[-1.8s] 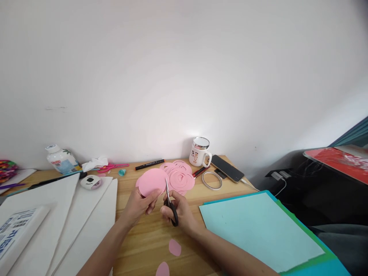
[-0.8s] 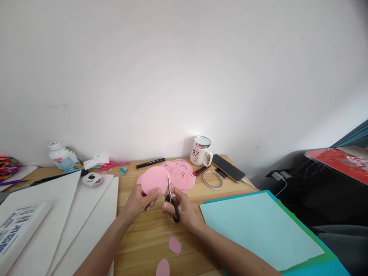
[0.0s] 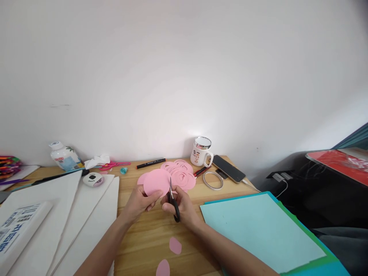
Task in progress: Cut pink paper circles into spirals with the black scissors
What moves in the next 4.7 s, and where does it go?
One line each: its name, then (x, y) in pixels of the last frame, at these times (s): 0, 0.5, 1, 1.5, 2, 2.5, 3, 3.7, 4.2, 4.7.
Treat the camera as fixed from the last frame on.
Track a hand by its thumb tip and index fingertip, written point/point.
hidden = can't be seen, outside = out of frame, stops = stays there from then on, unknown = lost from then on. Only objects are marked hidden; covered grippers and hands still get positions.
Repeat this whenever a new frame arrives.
left hand: (162, 192)/(151, 206) (163, 192)/(152, 203) (162, 191)/(151, 203) (163, 191)/(154, 202) (162, 191)/(152, 202) (162, 190)/(154, 199) (162, 188)/(155, 199) (162, 190)/(153, 199) (161, 188)/(152, 197) (163, 191)/(156, 198)

